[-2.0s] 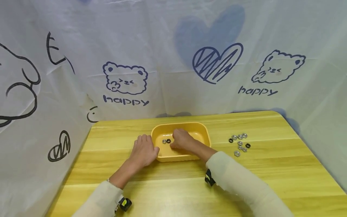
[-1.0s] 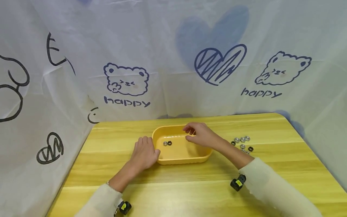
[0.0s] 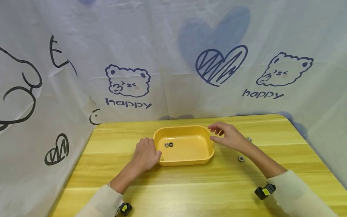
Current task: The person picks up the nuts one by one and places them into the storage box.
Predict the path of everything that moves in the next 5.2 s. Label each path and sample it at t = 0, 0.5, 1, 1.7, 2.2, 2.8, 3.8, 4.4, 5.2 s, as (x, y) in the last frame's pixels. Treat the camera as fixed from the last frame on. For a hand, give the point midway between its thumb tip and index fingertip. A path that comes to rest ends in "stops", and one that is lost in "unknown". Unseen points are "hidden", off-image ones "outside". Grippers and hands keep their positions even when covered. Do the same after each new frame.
right hand: (207, 132) (216, 130) (226, 130) (236, 132) (241, 133) (243, 135) (244, 139) (243, 138) (241, 134)

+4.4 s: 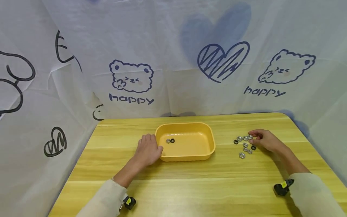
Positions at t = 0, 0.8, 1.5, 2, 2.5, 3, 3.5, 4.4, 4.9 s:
silver hex nut: (250, 137) (248, 132) (249, 133) (250, 132) (249, 130) (247, 129) (241, 126) (230, 125) (224, 125)
right hand: (243, 135) (242, 131) (242, 132) (243, 132) (243, 130) (241, 129) (236, 126) (226, 125) (220, 126)

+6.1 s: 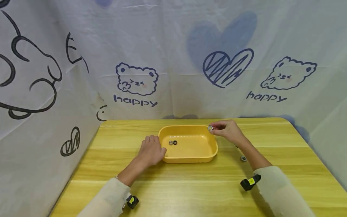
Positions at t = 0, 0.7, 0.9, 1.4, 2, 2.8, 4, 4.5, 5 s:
silver hex nut: (210, 128) (202, 128) (199, 129) (193, 132) (185, 137) (181, 142) stops
right hand: (207, 128) (199, 128) (196, 130) (190, 132) (183, 136) (179, 141) stops

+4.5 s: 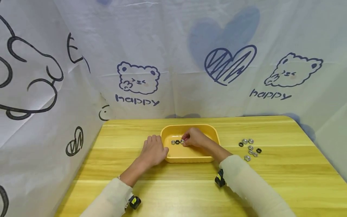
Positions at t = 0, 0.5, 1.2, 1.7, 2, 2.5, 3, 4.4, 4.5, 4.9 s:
right hand: (181, 141) (181, 140) (186, 137) (193, 133) (197, 131) (206, 131) (217, 129) (235, 132) (236, 132) (239, 134)

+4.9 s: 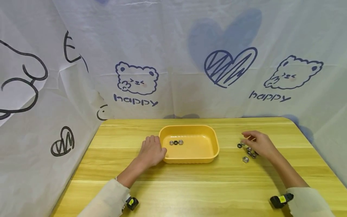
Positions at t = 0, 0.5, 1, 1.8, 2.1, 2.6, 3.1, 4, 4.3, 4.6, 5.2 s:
silver hex nut: (250, 144) (250, 144) (250, 144) (250, 144) (251, 146) (250, 145) (250, 145) (250, 141) (248, 140) (244, 139) (238, 136)
right hand: (238, 135) (242, 139) (243, 142) (243, 143) (244, 143) (243, 143) (244, 143) (243, 138) (242, 138) (239, 137) (233, 134)

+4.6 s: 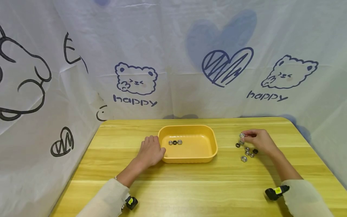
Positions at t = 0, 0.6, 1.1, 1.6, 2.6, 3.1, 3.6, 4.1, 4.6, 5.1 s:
silver hex nut: (242, 135) (236, 133) (232, 131) (226, 130) (210, 129) (201, 133) (195, 136) (189, 138) (187, 142) (187, 144)
right hand: (237, 135) (231, 132) (227, 131) (221, 130) (206, 129) (197, 133) (192, 135) (187, 138) (184, 142) (185, 144)

